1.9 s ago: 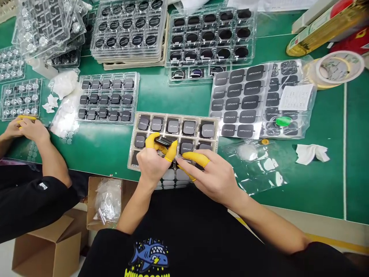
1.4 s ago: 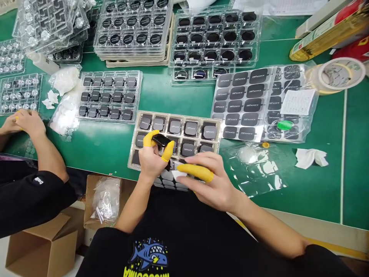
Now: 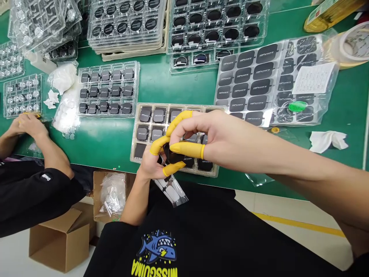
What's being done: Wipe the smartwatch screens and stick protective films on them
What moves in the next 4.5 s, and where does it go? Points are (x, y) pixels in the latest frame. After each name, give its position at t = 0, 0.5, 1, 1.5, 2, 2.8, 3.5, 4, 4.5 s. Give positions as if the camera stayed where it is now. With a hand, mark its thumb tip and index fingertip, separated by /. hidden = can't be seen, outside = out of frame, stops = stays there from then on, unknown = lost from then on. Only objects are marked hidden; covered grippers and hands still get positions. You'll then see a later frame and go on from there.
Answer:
clear film backing sheet: (172, 191) (172, 191) (171, 192) (171, 193) (171, 194) (171, 195) (171, 195) (171, 196) (161, 200)
left hand: (183, 170)/(171, 140) (182, 169)/(169, 140) (178, 169)/(169, 140) (180, 169)/(169, 143) (179, 169)/(170, 144) (177, 168)/(169, 142) (176, 170)/(168, 142) (180, 170)/(175, 140) (170, 171)/(171, 144)
right hand: (171, 146)/(173, 153) (170, 147)/(171, 152) (170, 147)/(170, 153) (170, 147)/(170, 153) (169, 148)/(170, 153) (169, 146)/(169, 153) (170, 147)/(169, 153) (163, 163)/(173, 151) (168, 156)/(171, 161)

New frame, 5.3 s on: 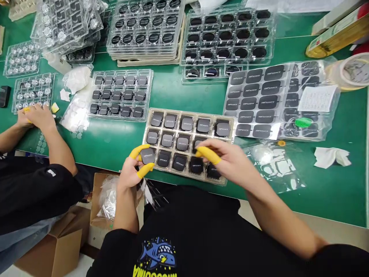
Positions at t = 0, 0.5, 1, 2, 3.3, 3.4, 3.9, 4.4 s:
black square smartwatch: (148, 156) (150, 155) (149, 156) (150, 150) (92, 112) (88, 110) (91, 105) (91, 105)
clear film backing sheet: (151, 194) (144, 183) (142, 185) (134, 184) (131, 190) (128, 189) (155, 177) (164, 165)
clear plastic watch tray: (185, 144) (185, 144) (185, 144) (196, 133) (117, 98) (113, 96) (119, 90) (119, 90)
black protective screen film: (148, 156) (150, 155) (149, 156) (150, 150) (92, 112) (88, 110) (91, 105) (91, 105)
left hand: (155, 165)/(153, 147) (142, 159)/(143, 159) (138, 160)/(138, 158) (126, 156)/(130, 152) (122, 165)/(124, 160) (124, 164)/(122, 159) (157, 143)/(154, 141) (153, 134)/(149, 128)
right hand: (201, 158)/(196, 153) (245, 166)/(242, 158) (228, 173)/(226, 163) (246, 138)/(247, 141) unknown

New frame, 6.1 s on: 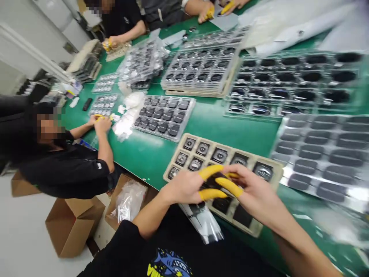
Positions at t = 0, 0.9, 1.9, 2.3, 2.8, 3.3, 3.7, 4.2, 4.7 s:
black square smartwatch: (214, 183) (205, 180) (194, 177) (197, 176) (213, 185) (201, 185) (205, 184) (197, 178) (197, 181)
clear film backing sheet: (203, 222) (198, 212) (199, 216) (201, 213) (211, 220) (198, 221) (197, 219) (191, 213) (187, 214)
white wiping cloth: outside outside outside outside (248, 198) (211, 191) (210, 193) (233, 180) (222, 191)
left hand: (223, 198)/(221, 168) (216, 191)/(208, 171) (208, 190)/(195, 165) (210, 188)/(197, 165) (226, 206)/(218, 176) (215, 206)/(214, 181) (214, 203)/(214, 179) (207, 196)/(201, 168) (205, 202)/(201, 172)
right hand: (221, 181)/(217, 176) (216, 177)/(212, 177) (350, 215)/(347, 211) outside (254, 205)/(249, 199) (219, 192)/(208, 185) (215, 192)/(205, 186) (241, 183)/(231, 179) (231, 187)/(218, 192)

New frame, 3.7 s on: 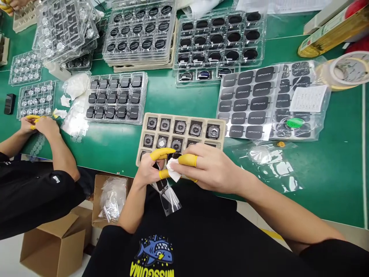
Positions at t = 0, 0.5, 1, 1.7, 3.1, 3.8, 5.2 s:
black square smartwatch: (172, 160) (164, 157) (165, 161) (163, 162) (167, 168) (162, 167) (160, 170)
clear film backing sheet: (169, 198) (163, 194) (160, 196) (159, 199) (161, 204) (158, 204) (161, 210)
white wiping cloth: (174, 169) (190, 150) (184, 163) (183, 168) (166, 179) (169, 166) (162, 172)
left hand: (180, 176)/(176, 154) (174, 172)/(163, 147) (173, 178)/(165, 151) (171, 180)/(163, 151) (175, 182)/(171, 159) (172, 188)/(165, 157) (176, 188)/(168, 159)
right hand: (178, 166)/(170, 163) (198, 149)/(188, 149) (191, 156)/(182, 164) (190, 164)/(183, 171) (177, 181)/(167, 178) (178, 167)/(169, 164) (173, 177)/(162, 170)

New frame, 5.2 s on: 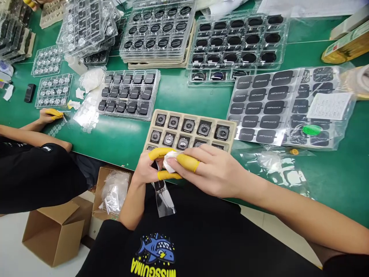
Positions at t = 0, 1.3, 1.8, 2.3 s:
clear film backing sheet: (164, 199) (158, 200) (164, 198) (157, 196)
white wiping cloth: (170, 162) (187, 154) (170, 159) (197, 163)
right hand: (180, 168)/(170, 161) (196, 154)/(181, 152) (179, 162)/(167, 158) (208, 162)/(192, 162)

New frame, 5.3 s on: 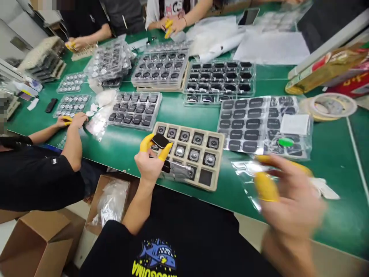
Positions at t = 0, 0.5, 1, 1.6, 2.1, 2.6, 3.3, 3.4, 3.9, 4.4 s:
black square smartwatch: (160, 141) (162, 145) (164, 144) (168, 144) (167, 143) (164, 143) (163, 143) (162, 142) (173, 157) (175, 162)
clear film backing sheet: (178, 170) (178, 173) (178, 171) (173, 170) (173, 172) (170, 174) (168, 176) (165, 174) (164, 188) (163, 191)
black protective screen film: (166, 166) (171, 168) (175, 163) (175, 162) (173, 164) (170, 162) (167, 166) (165, 171) (175, 155) (175, 159)
left hand: (169, 146)/(154, 140) (172, 150)/(157, 141) (175, 148)/(158, 139) (177, 148)/(163, 141) (175, 147)/(161, 138) (174, 145)/(159, 137) (172, 146)/(159, 137) (171, 145)/(159, 138) (180, 172)/(171, 148) (182, 179)/(174, 153)
right hand: (221, 190)/(218, 170) (180, 171)/(180, 169) (183, 166)/(184, 172) (179, 157)/(178, 158) (179, 160)/(179, 162) (176, 162)/(173, 165) (176, 165)/(168, 171) (172, 171)/(167, 178) (179, 148)/(185, 155) (172, 153)/(178, 155)

